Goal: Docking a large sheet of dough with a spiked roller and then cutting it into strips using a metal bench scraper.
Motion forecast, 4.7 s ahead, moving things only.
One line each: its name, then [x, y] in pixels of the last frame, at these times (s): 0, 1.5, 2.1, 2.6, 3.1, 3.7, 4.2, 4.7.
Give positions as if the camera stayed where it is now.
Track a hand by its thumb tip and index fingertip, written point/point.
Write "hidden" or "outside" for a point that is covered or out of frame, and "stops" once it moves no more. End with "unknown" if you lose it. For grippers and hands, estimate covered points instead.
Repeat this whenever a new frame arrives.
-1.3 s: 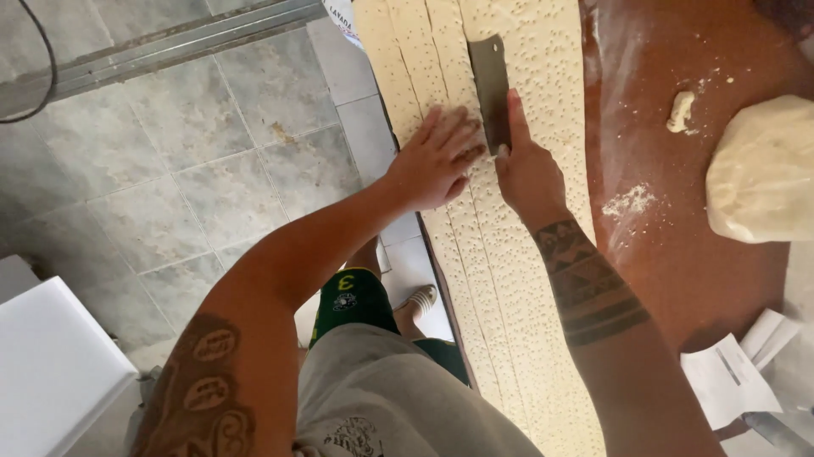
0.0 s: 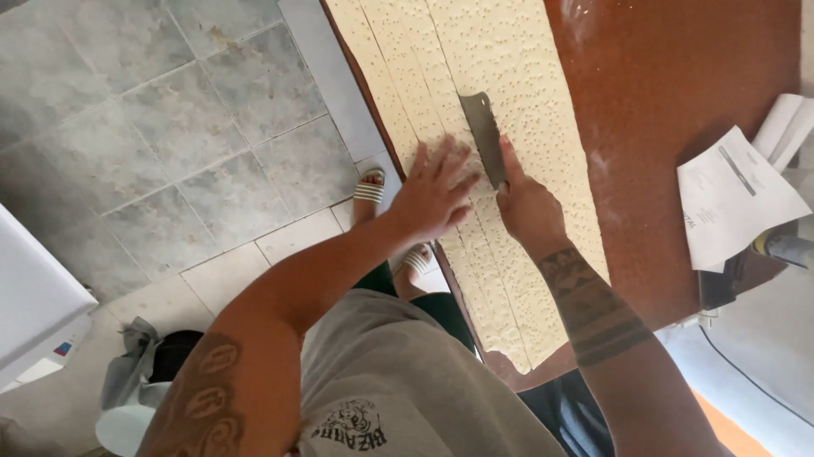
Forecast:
metal cleaver: [485, 145] [568, 371] [569, 384] [458, 304] [437, 241] outside outside outside
left hand: [471, 209]/[480, 178] [530, 380]/[548, 363] [359, 370]/[344, 360] [297, 307]/[293, 293] [246, 261]/[241, 256] [213, 41]/outside outside outside
right hand: [502, 188]/[504, 135] [578, 406]/[583, 368] [569, 413]/[593, 382] [479, 341]/[483, 293] [458, 284]/[466, 233] [467, 38]/outside outside outside

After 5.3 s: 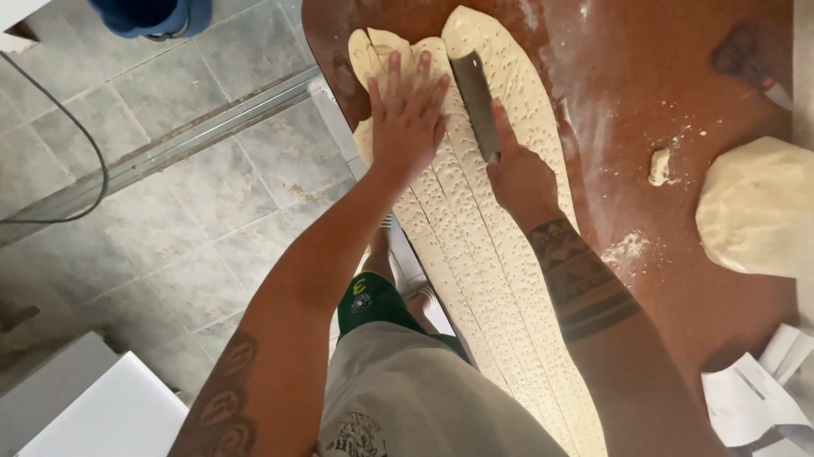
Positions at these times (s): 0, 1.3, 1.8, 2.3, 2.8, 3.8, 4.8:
metal cleaver: [477, 112] [548, 312] [563, 350] [598, 428] outside outside [529, 192]
left hand: [448, 108]/[449, 72] [522, 328]/[532, 304] [545, 365]/[548, 341] outside/[587, 441] outside outside [476, 116]/[468, 68]
right hand: [495, 162]/[498, 103] [561, 346]/[564, 306] [574, 383]/[579, 344] [603, 452]/[609, 421] outside outside [545, 233]/[555, 185]

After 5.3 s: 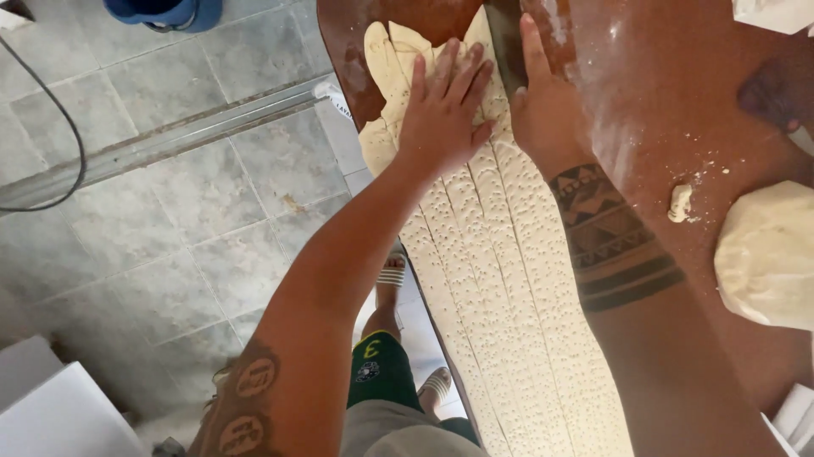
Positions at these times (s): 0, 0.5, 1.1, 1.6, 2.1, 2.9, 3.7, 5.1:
metal cleaver: [507, 48] [533, 130] [546, 197] [551, 256] [582, 339] [604, 434] outside outside
left hand: [498, 118]/[490, 60] [501, 116]/[488, 53] [519, 210]/[521, 167] [530, 323]/[549, 292] [545, 391]/[570, 370] outside outside outside
right hand: [526, 91]/[531, 18] [550, 184]/[559, 121] [562, 249]/[568, 190] [570, 313]/[575, 268] [590, 379]/[597, 332] outside/[618, 433] outside outside

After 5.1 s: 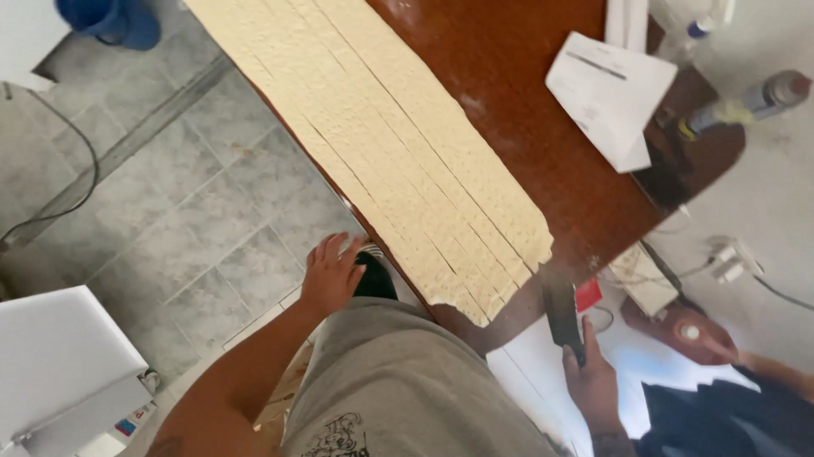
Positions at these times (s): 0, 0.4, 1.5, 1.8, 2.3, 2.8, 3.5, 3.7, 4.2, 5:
metal cleaver: [561, 310] [480, 182] outside outside outside outside outside outside [366, 20] [446, 116]
left hand: [362, 267]/[360, 239] [250, 187]/[235, 167] outside outside outside outside outside [353, 55]/[359, 24] [385, 99]/[391, 67] [445, 155]/[429, 119]
right hand: [568, 352]/[586, 319] [488, 216]/[498, 187] outside outside outside outside outside outside [387, 45]/[379, 9] [470, 146]/[460, 106]

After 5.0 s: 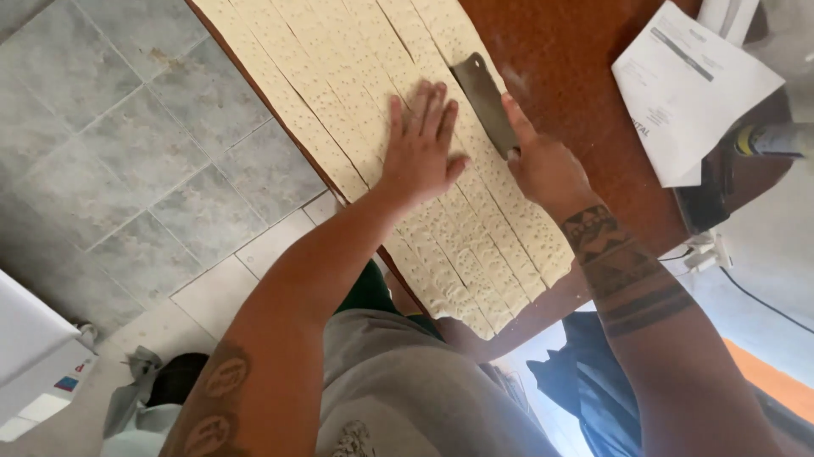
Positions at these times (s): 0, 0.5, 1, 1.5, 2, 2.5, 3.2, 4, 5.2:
metal cleaver: [487, 108] [521, 180] [546, 220] [567, 260] [593, 313] [537, 335] [429, 144] outside outside
left hand: [475, 157]/[456, 99] [508, 231]/[504, 185] [541, 309]/[554, 277] [545, 308]/[558, 278] [525, 313]/[553, 288] [260, 245]/[239, 222] [151, 71]/[151, 62] outside outside
right hand: [515, 156]/[509, 95] [542, 225]/[540, 171] [566, 265]/[565, 214] [587, 301]/[586, 259] [609, 353]/[611, 311] [524, 378]/[566, 339] [419, 196]/[460, 159] outside outside

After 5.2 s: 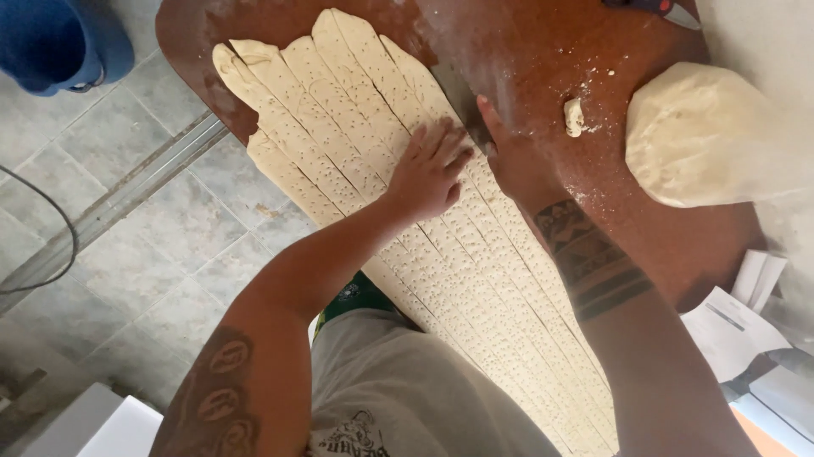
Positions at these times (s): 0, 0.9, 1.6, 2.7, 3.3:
metal cleaver: [464, 109] [517, 200] [568, 275] [620, 358] [642, 391]
left hand: [460, 185]/[473, 154] [507, 254]/[513, 213] [543, 303]/[554, 276] [604, 382]/[612, 360] [620, 418]/[630, 395]
right hand: [492, 147]/[482, 97] [540, 235]/[533, 192] [587, 298]/[581, 259] [635, 385]/[635, 351] [657, 418]/[654, 385]

